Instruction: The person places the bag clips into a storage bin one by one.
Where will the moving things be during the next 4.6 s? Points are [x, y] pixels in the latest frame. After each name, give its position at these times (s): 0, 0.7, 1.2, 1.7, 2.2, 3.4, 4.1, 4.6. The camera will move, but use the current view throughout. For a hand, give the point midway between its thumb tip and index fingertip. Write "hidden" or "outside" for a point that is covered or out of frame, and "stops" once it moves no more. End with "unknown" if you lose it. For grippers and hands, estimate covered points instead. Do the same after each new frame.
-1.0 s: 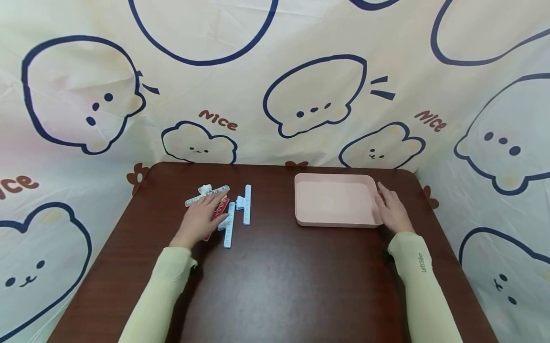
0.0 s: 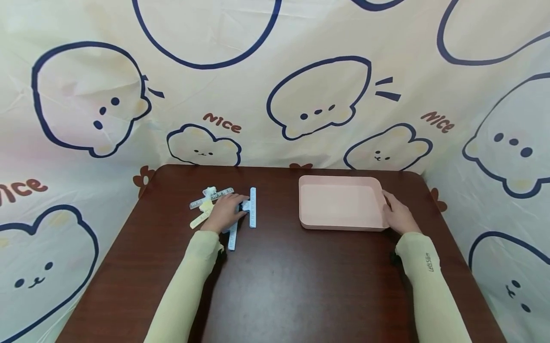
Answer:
light blue bag clip: [252, 207] [250, 205] [251, 202] [251, 201] [252, 206] [260, 200] [300, 195] [317, 197]
left hand: [242, 206] [240, 205] [240, 203] [242, 202] [244, 205] [253, 198] [291, 192] [309, 196]

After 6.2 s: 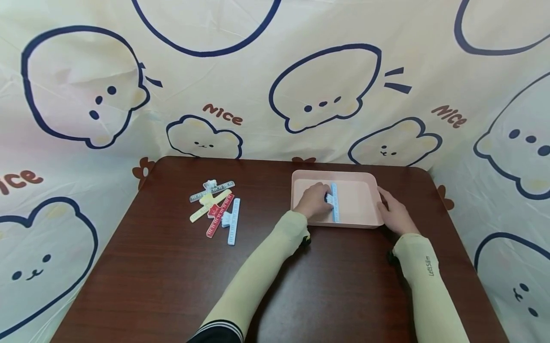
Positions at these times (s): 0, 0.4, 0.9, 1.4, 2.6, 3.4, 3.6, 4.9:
light blue bag clip: [334, 202] [339, 203] [346, 203] [351, 203] [362, 205] stops
left hand: [327, 202] [332, 202] [337, 202] [343, 202] [354, 202] [356, 203] [356, 203] [314, 187]

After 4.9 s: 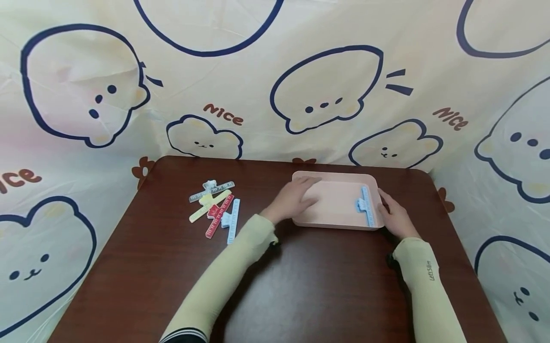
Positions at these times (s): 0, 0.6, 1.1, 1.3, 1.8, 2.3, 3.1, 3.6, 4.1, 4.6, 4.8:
light blue bag clip: [232, 221] [232, 221] [232, 221] [232, 222] [233, 222] [235, 219] [242, 209] [255, 201] [267, 194] [282, 189] [289, 188]
left hand: [314, 188] [240, 193] [222, 213] [223, 217] [225, 219] [227, 216] [234, 207] [247, 199] [258, 193] [274, 188] [280, 187]

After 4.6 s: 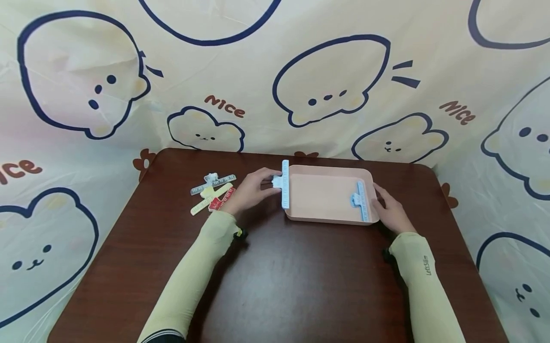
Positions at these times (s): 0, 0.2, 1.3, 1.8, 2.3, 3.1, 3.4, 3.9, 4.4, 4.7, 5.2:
light blue bag clip: [284, 184] [290, 183] [322, 181] [329, 188] [334, 192] [337, 197] [339, 198] [340, 199] [341, 199] [343, 200] [346, 200]
left hand: [275, 182] [282, 181] [314, 180] [322, 186] [326, 189] [330, 195] [333, 196] [333, 197] [334, 197] [337, 197] [339, 198]

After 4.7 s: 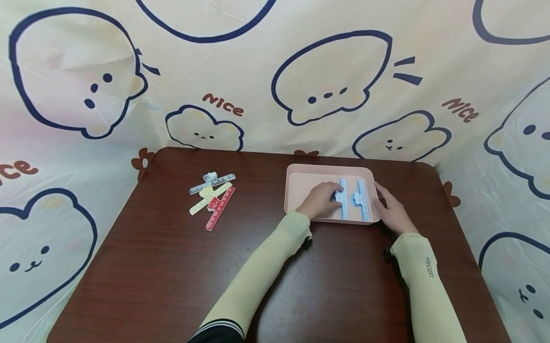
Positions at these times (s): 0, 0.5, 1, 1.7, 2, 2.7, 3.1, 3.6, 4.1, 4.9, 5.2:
left hand: [337, 196] [340, 197] [341, 197] [341, 198] [341, 197] [314, 179] [261, 177] [215, 188] [209, 204] [211, 207] [213, 206]

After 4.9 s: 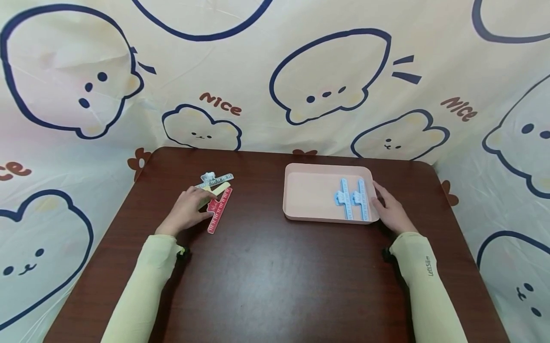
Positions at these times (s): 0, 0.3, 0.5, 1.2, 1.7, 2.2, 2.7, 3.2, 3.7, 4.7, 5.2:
red bag clip: [218, 209] [220, 209] [221, 209] [226, 205] [230, 205] [232, 202] [237, 198] [244, 193] [256, 189] [288, 182] [301, 182]
left hand: [209, 207] [211, 207] [213, 207] [217, 204] [220, 204] [222, 202] [227, 199] [234, 194] [246, 189] [279, 182] [292, 182]

